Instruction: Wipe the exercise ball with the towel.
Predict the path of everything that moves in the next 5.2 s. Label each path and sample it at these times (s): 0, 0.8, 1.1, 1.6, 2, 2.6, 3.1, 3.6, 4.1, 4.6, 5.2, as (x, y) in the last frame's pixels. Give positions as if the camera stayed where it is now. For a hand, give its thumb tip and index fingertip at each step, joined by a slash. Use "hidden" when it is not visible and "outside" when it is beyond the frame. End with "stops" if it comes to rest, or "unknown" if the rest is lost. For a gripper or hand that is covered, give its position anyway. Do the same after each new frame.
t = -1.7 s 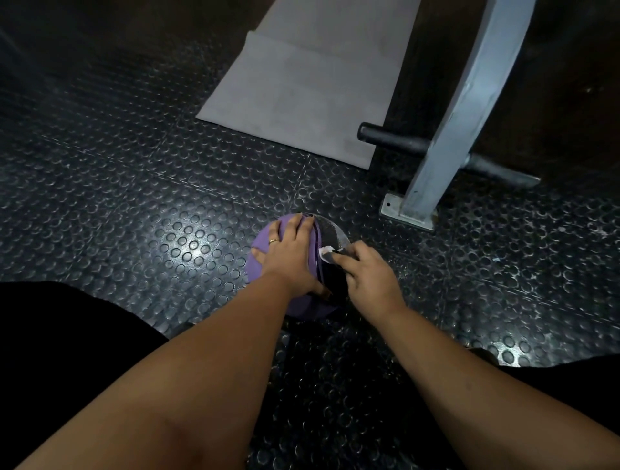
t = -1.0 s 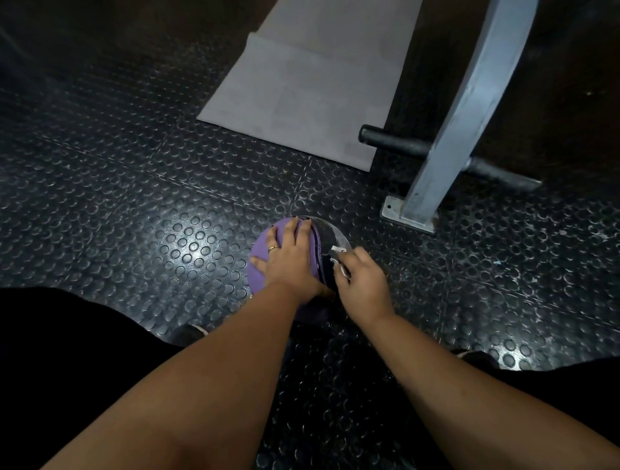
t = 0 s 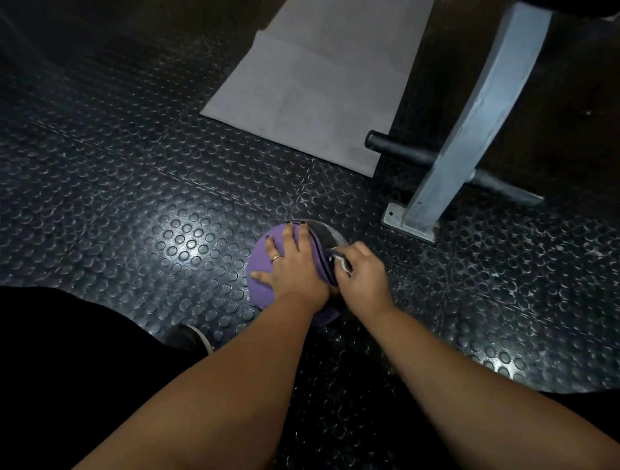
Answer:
purple and black medicine ball: (299, 272) (300, 273) (294, 273) (279, 274) (281, 278) (282, 273) (287, 283) (287, 292) (291, 292) (291, 285) (295, 287)
black and white striped towel: (341, 262) (382, 255) (374, 274) (295, 257) (291, 229) (301, 251) (336, 234) (367, 275) (306, 254) (311, 242) (302, 230)
left hand: (336, 281)/(302, 222) (344, 292)/(300, 222) (332, 295)/(289, 223) (306, 282)/(271, 224) (315, 289)/(274, 226) (312, 281)/(272, 223) (313, 310)/(271, 233) (293, 252)/(262, 250) (289, 269)/(274, 266) (293, 252)/(278, 251) (297, 261)/(284, 261)
right hand: (340, 258)/(334, 249) (387, 238)/(385, 235) (369, 240)/(370, 240) (288, 257)/(281, 251) (288, 227)/(288, 220) (301, 248)/(293, 246) (317, 204)/(350, 196) (362, 250)/(362, 243) (306, 257)/(305, 255) (317, 243)/(316, 244) (307, 226)/(307, 226)

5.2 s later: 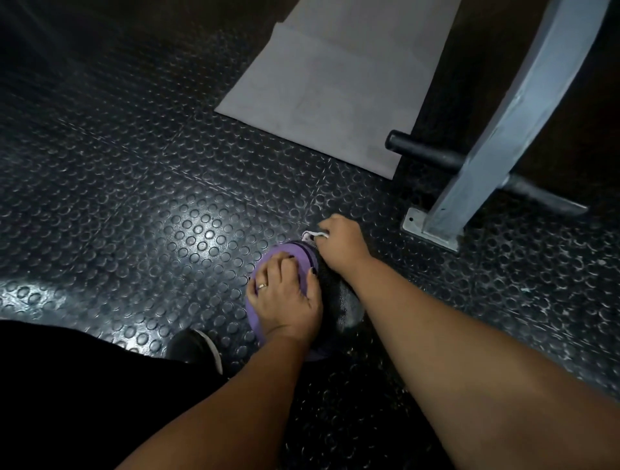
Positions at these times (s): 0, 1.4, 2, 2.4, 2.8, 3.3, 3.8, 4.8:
purple and black medicine ball: (305, 299) (302, 296) (303, 292) (302, 285) (301, 280) (295, 278) stops
black and white striped towel: (315, 237) (330, 257) (314, 233) (320, 243) (313, 223) (306, 249) (347, 249) (301, 222)
left hand: (309, 273)/(295, 271) (310, 265)/(298, 266) (309, 261)/(297, 263) (303, 245)/(300, 248) (299, 236)/(297, 237) (289, 232)/(289, 232) (288, 241)/(284, 241) (289, 246)/(284, 249)
right hand: (321, 234)/(321, 234) (328, 257)/(322, 254) (317, 230)/(316, 232) (325, 243)/(323, 243) (319, 222)/(318, 220) (310, 264)/(310, 245) (353, 257)/(354, 253) (309, 220)/(304, 218)

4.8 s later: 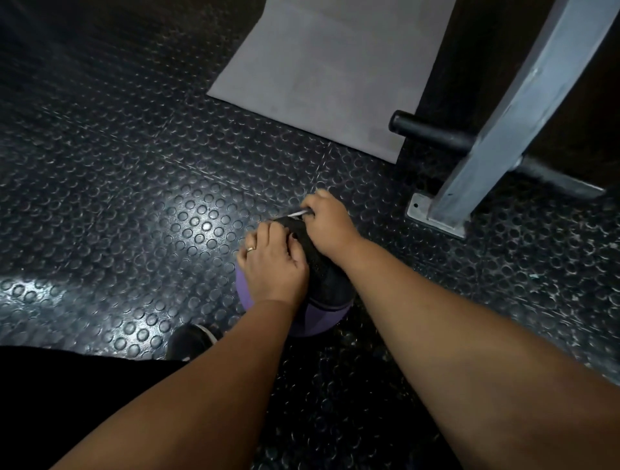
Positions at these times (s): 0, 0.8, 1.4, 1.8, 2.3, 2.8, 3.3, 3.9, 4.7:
purple and black medicine ball: (295, 276) (298, 268) (294, 265) (296, 269) (296, 276) (286, 302) stops
black and white striped towel: (301, 213) (302, 207) (324, 247) (302, 208) (397, 305) (303, 275) (341, 284) (330, 301) (325, 296)
left hand: (289, 240)/(284, 242) (294, 232)/(293, 232) (289, 221)/(288, 224) (292, 229)/(289, 232) (280, 235)/(277, 234) (246, 268)/(236, 275) (251, 270)/(237, 280) (252, 275)/(239, 282) (252, 267)/(239, 276)
right hand: (310, 211)/(305, 208) (310, 203)/(303, 201) (334, 259)/(326, 252) (311, 205)/(304, 203) (405, 287)/(404, 285) (303, 308)/(300, 282) (355, 273)/(348, 263) (326, 321)/(324, 312) (322, 317)/(318, 315)

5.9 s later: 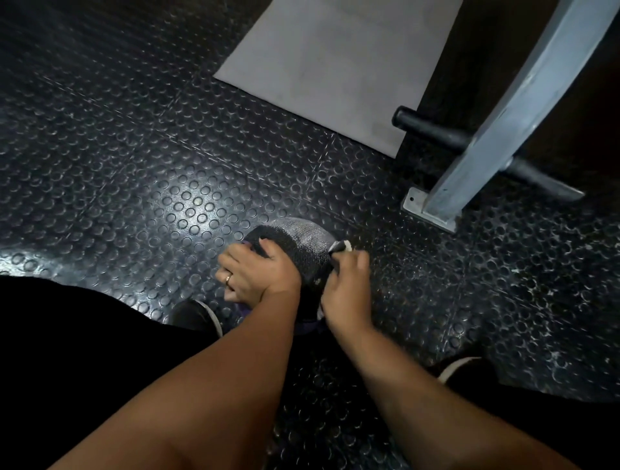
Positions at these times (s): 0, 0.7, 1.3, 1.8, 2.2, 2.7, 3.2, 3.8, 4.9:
black and white striped towel: (336, 255) (344, 268) (339, 250) (330, 256) (332, 242) (330, 252) (354, 277) (328, 245) (386, 272)
left hand: (261, 240)/(248, 250) (259, 250)/(247, 260) (263, 249)/(249, 260) (264, 245)/(249, 254) (265, 240)/(251, 250) (264, 244)/(250, 254) (269, 246)/(255, 255) (274, 236)/(260, 246) (277, 242)/(263, 244)
right hand: (339, 272)/(332, 256) (353, 253)/(338, 239) (353, 269)/(342, 248) (339, 287)/(326, 257) (345, 262)/(335, 237) (344, 282)/(326, 249) (352, 250)/(334, 246) (341, 272)/(328, 238) (394, 261)/(390, 236)

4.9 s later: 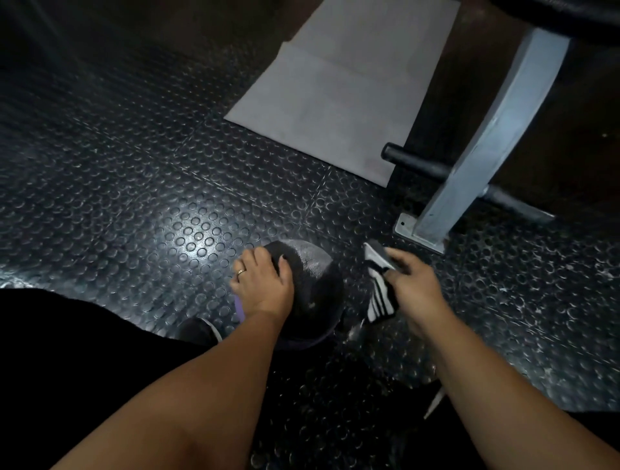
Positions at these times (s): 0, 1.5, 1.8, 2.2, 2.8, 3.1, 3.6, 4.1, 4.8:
purple and black medicine ball: (290, 294) (284, 293) (280, 291) (282, 289) (287, 285) (286, 277) (283, 275) stops
black and white striped towel: (379, 284) (389, 279) (306, 279) (301, 276) (323, 252) (306, 278) (313, 253) (302, 250) (302, 261)
left hand: (280, 258)/(268, 261) (284, 254)/(276, 243) (274, 252)/(271, 239) (278, 253)/(275, 239) (288, 247)/(284, 236) (279, 225)/(279, 222) (278, 226)/(280, 223) (273, 220)/(275, 220) (273, 217)/(276, 220)
right hand: (385, 273)/(381, 252) (385, 273)/(389, 268) (305, 287)/(304, 274) (298, 275)/(294, 266) (325, 233)/(323, 232) (305, 275)/(301, 263) (312, 226)/(307, 222) (299, 237)/(294, 229) (297, 243)/(291, 234)

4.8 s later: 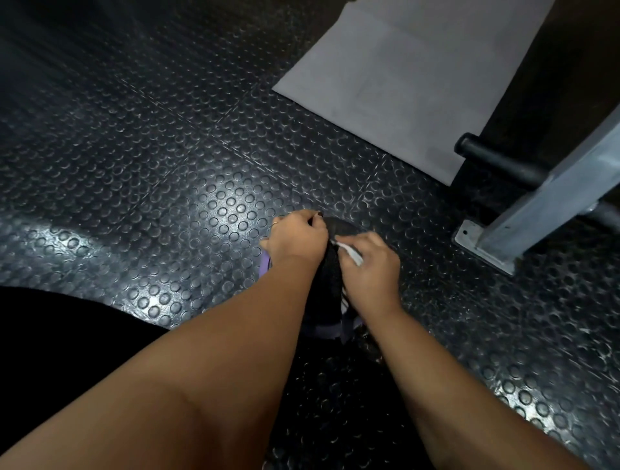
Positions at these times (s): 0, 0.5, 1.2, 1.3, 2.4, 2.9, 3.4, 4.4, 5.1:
black and white striped towel: (346, 271) (345, 286) (354, 274) (357, 297) (358, 227) (352, 264) (362, 260) (359, 279) (360, 259)
left hand: (317, 214)/(320, 216) (314, 210)/(319, 215) (315, 205)/(322, 209) (315, 201)/(320, 205) (346, 304)/(332, 216) (352, 290)/(326, 209) (346, 296)/(324, 211) (344, 274)/(314, 205) (339, 270)/(307, 206)
right hand: (343, 249)/(336, 237) (344, 280)/(336, 268) (355, 267)/(347, 259) (356, 295)/(349, 284) (363, 219)/(357, 212) (355, 259)/(345, 247) (360, 232)/(353, 226) (357, 278)/(352, 266) (365, 235)/(359, 230)

